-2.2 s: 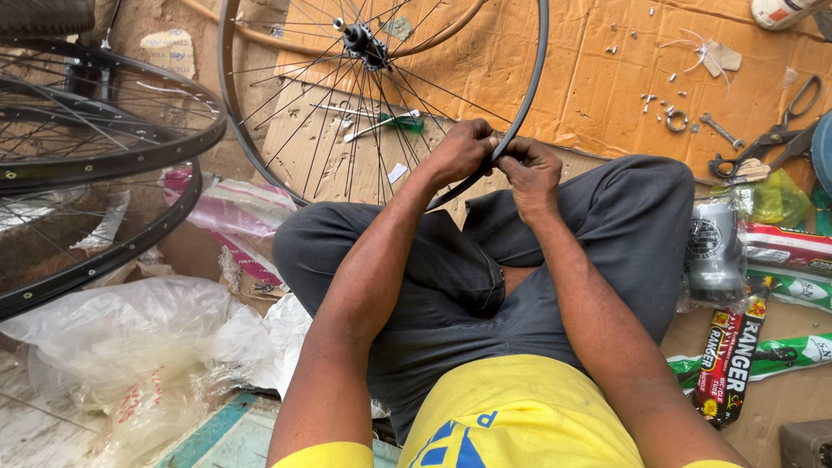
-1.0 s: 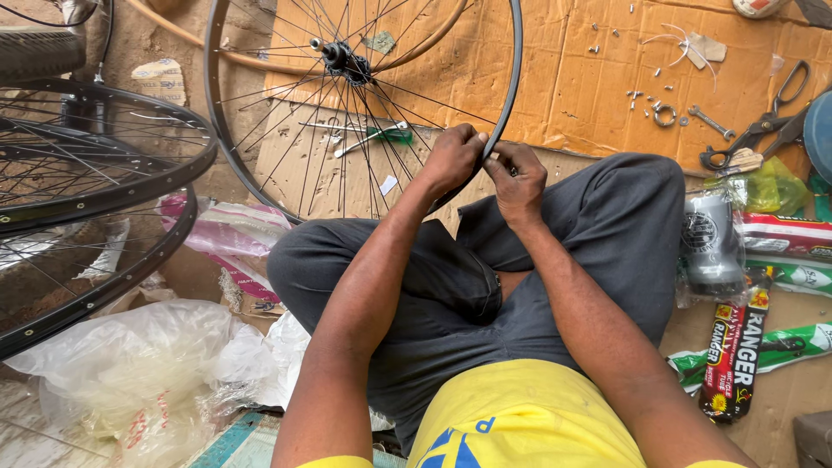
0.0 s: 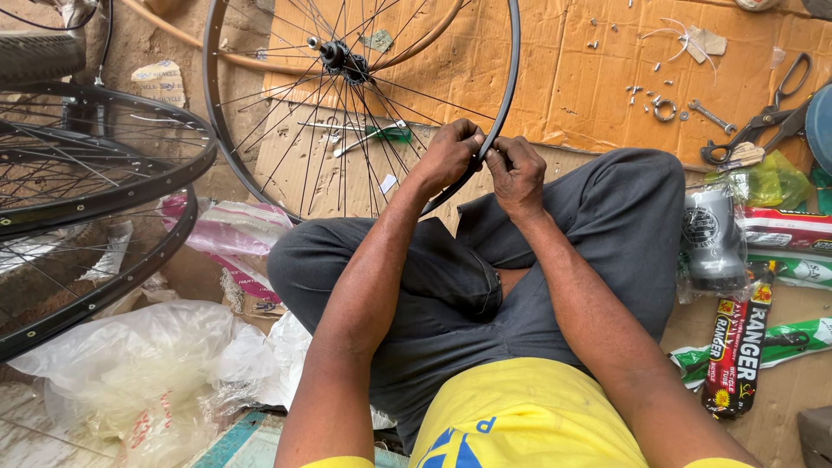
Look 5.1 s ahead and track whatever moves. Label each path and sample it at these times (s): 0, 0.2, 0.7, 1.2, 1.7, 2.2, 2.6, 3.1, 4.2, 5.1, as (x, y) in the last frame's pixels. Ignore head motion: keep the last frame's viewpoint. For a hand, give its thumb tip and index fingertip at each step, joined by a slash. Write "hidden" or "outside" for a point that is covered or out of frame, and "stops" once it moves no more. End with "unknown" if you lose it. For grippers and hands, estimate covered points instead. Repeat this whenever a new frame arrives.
left hand: (481, 134)/(480, 142) (485, 134)/(481, 146) (485, 127)/(472, 145) (490, 126)/(482, 143) (477, 171)/(466, 183) (463, 174)/(450, 187) (485, 158)/(474, 165) (493, 144)/(487, 158) (451, 118)/(410, 110) (385, 95)/(407, 97)
right hand: (486, 150)/(491, 146) (490, 153)/(491, 145) (491, 151)/(498, 146) (495, 148)/(498, 141) (556, 131)/(553, 124) (550, 114)/(555, 106) (539, 117)/(543, 119) (540, 115)/(544, 117) (520, 124)/(521, 125) (518, 123)/(518, 124)

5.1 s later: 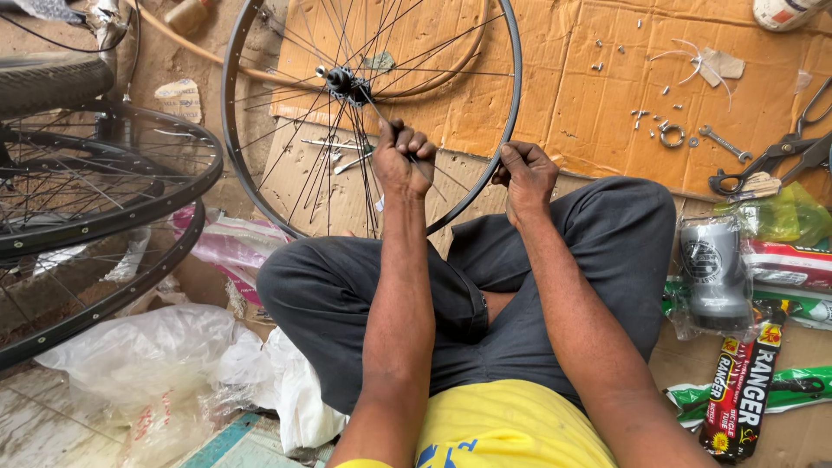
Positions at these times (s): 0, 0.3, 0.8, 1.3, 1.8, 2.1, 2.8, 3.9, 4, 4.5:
left hand: (375, 118)/(395, 120) (435, 124)/(443, 114) (458, 155)/(454, 163) (467, 153)/(462, 157) stops
right hand: (503, 147)/(504, 148) (501, 149)/(501, 149) (497, 160)/(497, 154) (487, 172)/(489, 166) (477, 177)/(481, 178) (477, 181)/(481, 174) (471, 181)/(475, 178) (477, 177)/(481, 175) stops

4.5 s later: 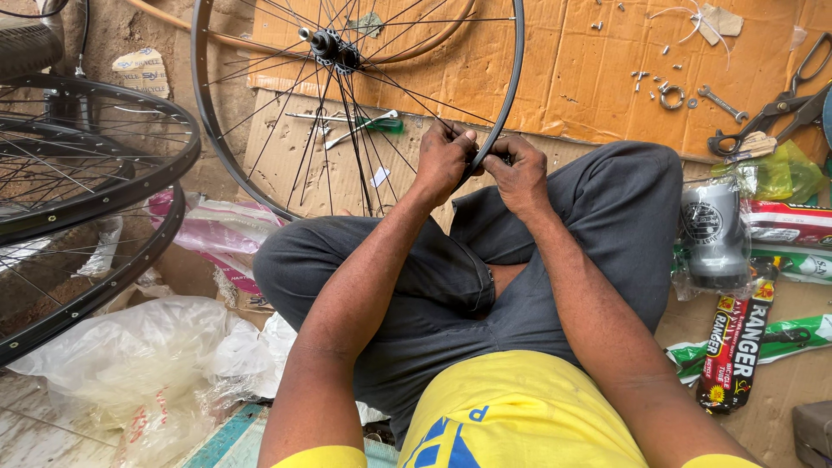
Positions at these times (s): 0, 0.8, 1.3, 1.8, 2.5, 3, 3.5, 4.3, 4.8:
black spoked bicycle wheel: (337, 52) (337, 60) (333, 51) (335, 50) (335, 50) (335, 53) (337, 52) (364, 60) (343, 57)
left hand: (472, 131)/(464, 136) (485, 134)/(470, 149) (487, 132)/(481, 137) (486, 122)/(473, 141) (494, 125)/(486, 140) (494, 123)/(485, 133) (494, 124)/(476, 145) (492, 170)/(482, 170) (458, 134)/(457, 136)
right hand: (482, 158)/(487, 158) (484, 158)/(491, 150) (489, 145)/(496, 142) (496, 144)/(500, 139) (498, 142)/(501, 139) (500, 143)/(502, 138) (499, 143)/(500, 140) (576, 121)/(574, 113) (509, 125)/(498, 121)

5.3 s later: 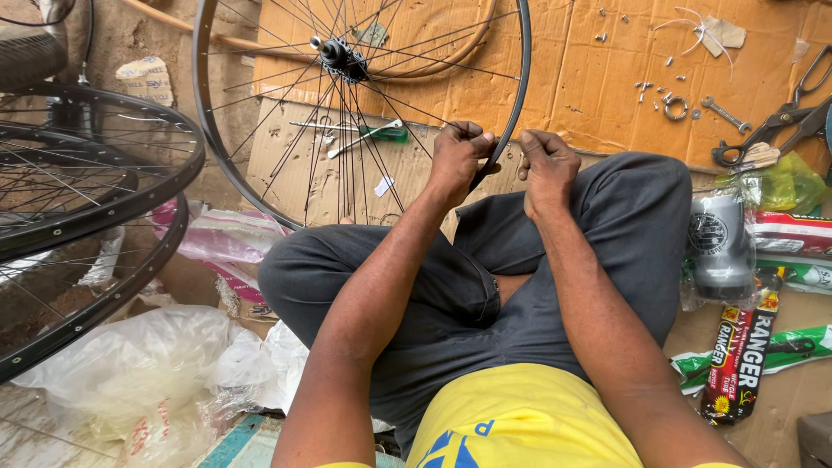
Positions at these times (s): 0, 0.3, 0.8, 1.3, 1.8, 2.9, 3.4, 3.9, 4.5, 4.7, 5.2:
left hand: (490, 134)/(480, 132) (492, 131)/(481, 126) (492, 131)/(482, 129) (494, 130)/(484, 129) (493, 129)/(484, 131) (510, 117)/(502, 129) (511, 117)/(507, 125) (508, 111)/(496, 124) (505, 102)/(497, 112) (508, 99)/(503, 113) (501, 97)/(491, 118)
right hand: (527, 135)/(524, 134) (516, 149)/(512, 142) (508, 148)/(516, 143) (509, 144)/(516, 141) (509, 143)/(519, 138) (515, 136)/(513, 129) (520, 135)/(520, 128) (521, 138)/(527, 122) (509, 133)/(514, 117) stops

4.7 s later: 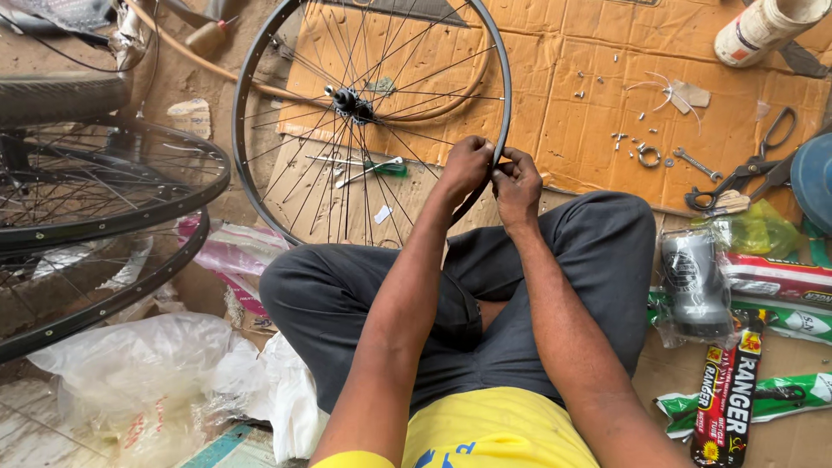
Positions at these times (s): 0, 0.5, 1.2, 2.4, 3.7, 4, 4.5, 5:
black spoked bicycle wheel: (354, 107) (359, 103) (355, 103) (353, 99) (377, 81) (421, 44) (463, 89) (427, 97)
left hand: (496, 141)/(493, 154) (490, 139)/(483, 158) (494, 139)/(487, 157) (456, 209)/(444, 209) (489, 205)/(491, 193) (424, 146)/(398, 112) (462, 140)/(452, 89) (442, 113)/(429, 88)
right hand: (497, 173)/(502, 153) (495, 171)/(499, 155) (497, 173)/(504, 153) (624, 125)/(626, 128) (391, 77)/(377, 75) (447, 43)/(446, 38) (469, 85)/(486, 70) (439, 51)/(445, 55)

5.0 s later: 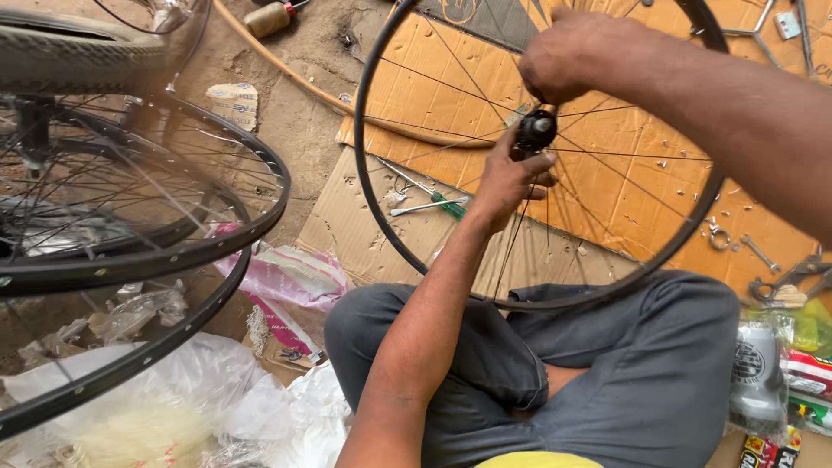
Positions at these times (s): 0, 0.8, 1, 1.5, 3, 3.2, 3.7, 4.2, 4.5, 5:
black spoked bicycle wheel: (534, 134) (493, 106) (488, 108) (484, 107) (491, 110) (490, 107) (492, 111) (482, 112) (482, 106) (488, 108)
left hand: (553, 158)/(534, 121) (483, 129)/(465, 125) (489, 130)/(477, 139) (493, 130)/(480, 151) (490, 140)/(473, 145) (491, 142)/(474, 149) (489, 140)/(472, 143) (483, 148)/(484, 154) (512, 183)/(503, 191) (506, 165)/(494, 169)
right hand: (565, 87)/(568, 92) (527, 172)/(540, 141) (526, 166)/(529, 156) (553, 150)/(557, 150) (599, 77)/(607, 63) (518, 123)/(510, 118) (519, 101)/(520, 106) (610, 214)/(595, 201) (523, 217)/(517, 213) (514, 217)/(515, 208)

